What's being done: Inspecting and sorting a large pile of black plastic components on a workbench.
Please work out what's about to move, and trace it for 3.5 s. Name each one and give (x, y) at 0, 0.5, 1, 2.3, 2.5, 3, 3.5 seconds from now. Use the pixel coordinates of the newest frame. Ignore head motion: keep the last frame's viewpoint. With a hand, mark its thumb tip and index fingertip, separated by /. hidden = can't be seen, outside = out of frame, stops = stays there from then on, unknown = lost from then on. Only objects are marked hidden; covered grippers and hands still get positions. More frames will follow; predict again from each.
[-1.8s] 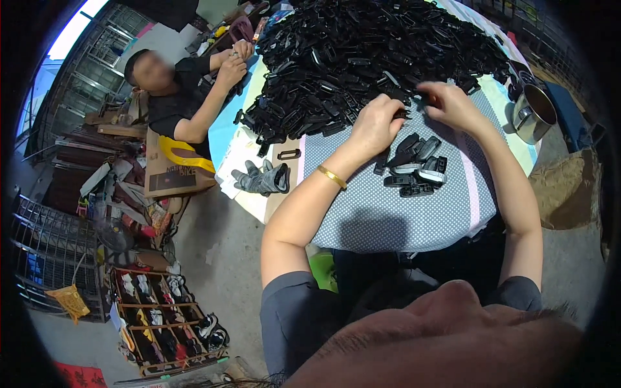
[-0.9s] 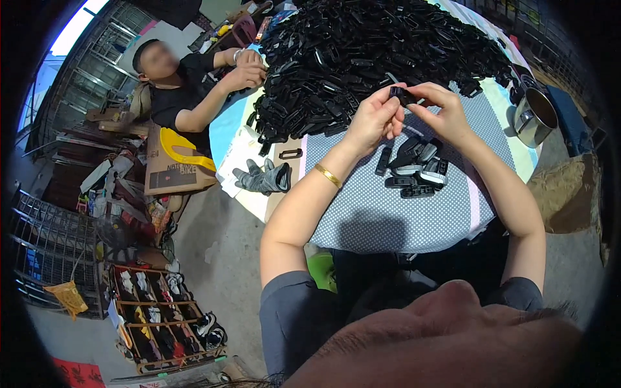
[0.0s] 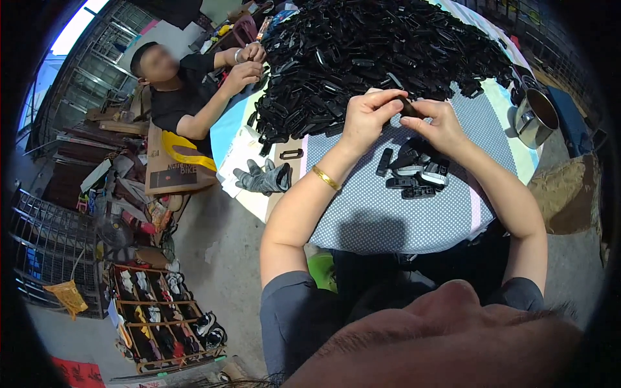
black plastic component: (407, 107) (403, 151) stops
black plastic component: hidden hidden hidden (398, 100) (401, 103) (405, 108) (396, 147)
left hand: (397, 104)/(402, 95) (338, 131)/(331, 119) (379, 119)/(378, 113) (392, 106)/(390, 89) (394, 103)/(393, 89) (394, 101)/(403, 93) (397, 130)/(401, 122)
right hand: (403, 123)/(404, 112) (407, 140)/(402, 132) (416, 120)/(412, 110) (407, 104)/(402, 101) (407, 105)/(405, 96) (400, 122)/(405, 112) (419, 134)/(413, 120)

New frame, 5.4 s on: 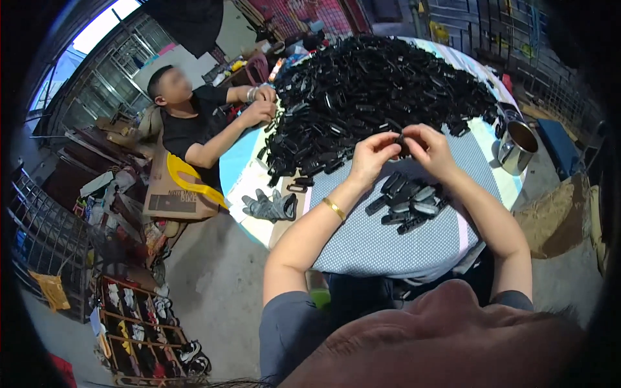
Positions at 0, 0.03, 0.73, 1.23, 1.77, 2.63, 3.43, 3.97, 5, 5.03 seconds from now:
black plastic component: (402, 145) (402, 145) (402, 149) (401, 148) (399, 150) (368, 199) stops
black plastic component: hidden hidden hidden hidden hidden hidden (374, 148) (379, 154) (395, 148) (395, 148)
left hand: (396, 150)/(397, 140) (397, 150)/(398, 138) (395, 152)/(396, 139) (384, 140)/(388, 129) (385, 141)/(393, 136) (384, 157)/(387, 139) (376, 149)/(378, 141) (380, 159)/(381, 146) (394, 156)/(393, 140) (395, 155)/(394, 140)
right hand: (408, 141)/(405, 134) (408, 141)/(405, 132) (405, 149)/(404, 141) (395, 164)/(398, 155) (393, 165)/(395, 154) (399, 155)/(404, 144) (400, 155)/(406, 147) (398, 164)/(396, 154) (401, 149)/(401, 147) (401, 148)/(401, 146)

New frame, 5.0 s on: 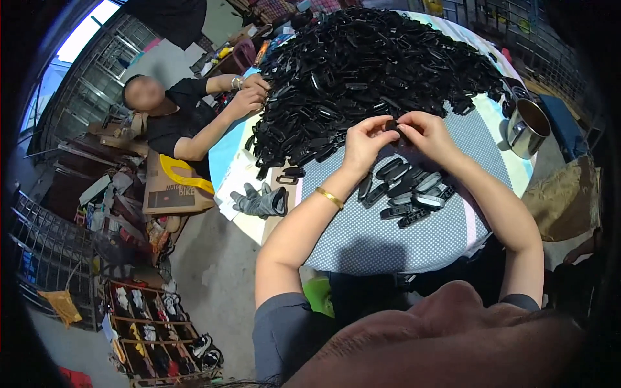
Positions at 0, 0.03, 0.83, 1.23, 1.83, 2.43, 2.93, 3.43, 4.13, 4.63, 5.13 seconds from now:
black plastic component: (392, 126) (392, 126) (395, 132) (388, 169) (388, 169) (388, 169) (388, 169) (388, 169) (388, 169) (388, 169) hidden
black plastic component: hidden hidden hidden hidden (390, 127) (370, 128) (374, 129) (387, 124) (390, 122) (390, 121) (390, 167)
left hand: (391, 135)/(389, 118) (392, 134)/(390, 118) (387, 125)/(394, 116) (392, 152)/(389, 149) (383, 142)/(390, 124) (370, 127)/(369, 120) (371, 126)/(373, 116) (383, 129)/(382, 115) (374, 116)/(381, 105) (383, 119)/(384, 105) (373, 137)/(375, 126)
right hand: (399, 127)/(398, 125) (399, 127)/(399, 124) (392, 144)/(400, 137) (412, 130)/(408, 120) (392, 137)/(382, 115) (391, 142)/(395, 136) (386, 127)/(383, 127) (394, 126)/(393, 126) (387, 136)/(387, 128) (397, 136)/(390, 116) (405, 126)/(398, 112)

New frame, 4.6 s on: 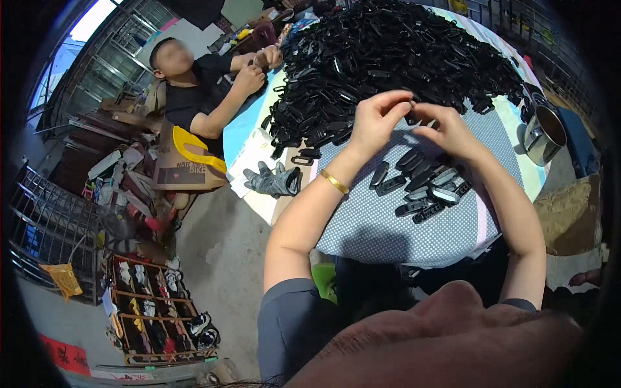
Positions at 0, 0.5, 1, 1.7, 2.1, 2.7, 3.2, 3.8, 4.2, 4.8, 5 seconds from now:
black plastic component: (412, 112) (408, 158) (408, 158) (408, 158) (408, 158) hidden hidden hidden hidden hidden hidden
black plastic component: hidden (394, 116) (402, 134) (414, 125) (412, 119) (415, 118) (415, 116) (405, 156) (405, 156) hidden hidden
black plastic component: hidden hidden hidden hidden hidden hidden hidden (401, 115) (396, 115) (418, 120) (417, 118)
black plastic oval frame: hidden hidden hidden hidden hidden hidden hidden hidden (424, 122) (432, 110) (424, 117)
left hand: (405, 108)/(408, 95) (394, 126)/(397, 116) (402, 142)/(398, 128) (414, 137)/(414, 125) (408, 128)/(406, 115) (412, 124)/(411, 109) (405, 111)/(413, 103) (407, 124)/(401, 110) (396, 121)/(397, 108) (414, 130)/(416, 113) (416, 128)/(417, 111)
right hand: (417, 128)/(412, 107) (425, 119)/(419, 104) (424, 119)/(426, 109) (418, 130)/(415, 110) (418, 131)/(416, 115) (418, 129)/(416, 110) (412, 130)/(413, 116) (428, 125)/(426, 113) (435, 124)/(433, 118) (426, 116)/(423, 103) (424, 112)/(423, 106)

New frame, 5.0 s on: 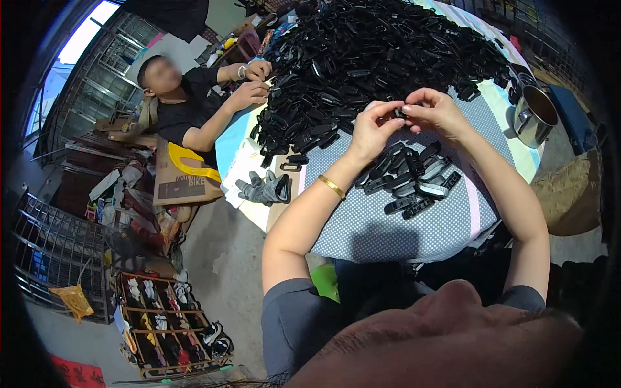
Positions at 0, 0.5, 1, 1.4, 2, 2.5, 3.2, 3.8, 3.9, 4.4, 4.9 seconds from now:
black plastic component: hidden hidden hidden hidden hidden (407, 130) (400, 123) (397, 111) (396, 111) (398, 109) (399, 114)
left hand: (400, 123)/(400, 106) (396, 121)/(393, 103) (388, 109)/(390, 95) (392, 108)/(399, 100) (413, 140)/(413, 117) (405, 131)/(403, 120) (388, 133)/(392, 122) (400, 125)/(400, 120) (397, 122)/(396, 116) (395, 114)/(393, 99) (387, 106)/(396, 99)
right hand: (406, 106)/(404, 100) (403, 106)/(405, 115) (397, 125)/(399, 123) (398, 127)/(403, 117) (407, 125)/(401, 110) (426, 95)/(417, 86) (414, 129)/(411, 119) (402, 116)/(398, 103) (402, 119)/(398, 105) (399, 121)/(401, 107) (394, 127)/(398, 115)

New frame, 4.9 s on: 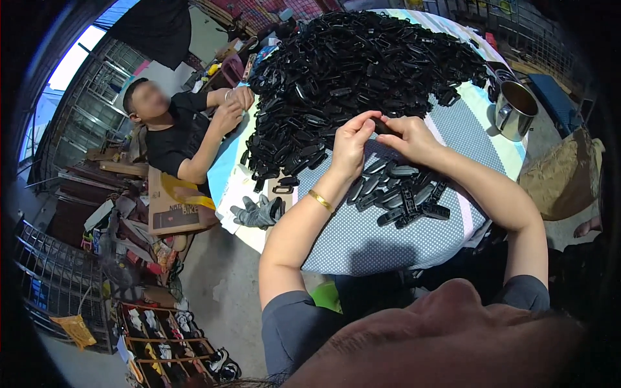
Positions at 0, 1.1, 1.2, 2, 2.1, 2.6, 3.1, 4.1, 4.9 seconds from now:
black plastic component: (383, 127) (403, 158) (403, 158) hidden hidden hidden hidden hidden hidden
black plastic component: hidden (394, 113) (393, 115) (381, 122) (382, 117) (386, 122) (384, 114) (386, 120) hidden
left hand: (371, 121)/(379, 113) (391, 122)/(390, 114) (390, 122)/(388, 114) (373, 123)/(376, 112) (373, 123)/(375, 107) (381, 120)/(379, 108) (382, 120)/(378, 110) (385, 118)/(383, 105) (391, 137)/(385, 118)
right hand: (379, 141)/(382, 128) (413, 94)/(411, 84) (414, 93)/(412, 84) (388, 128)/(386, 119) (391, 125)/(390, 118) (393, 123)/(394, 116) (391, 127)/(388, 108) (396, 118)/(401, 115) (402, 133)/(402, 123)

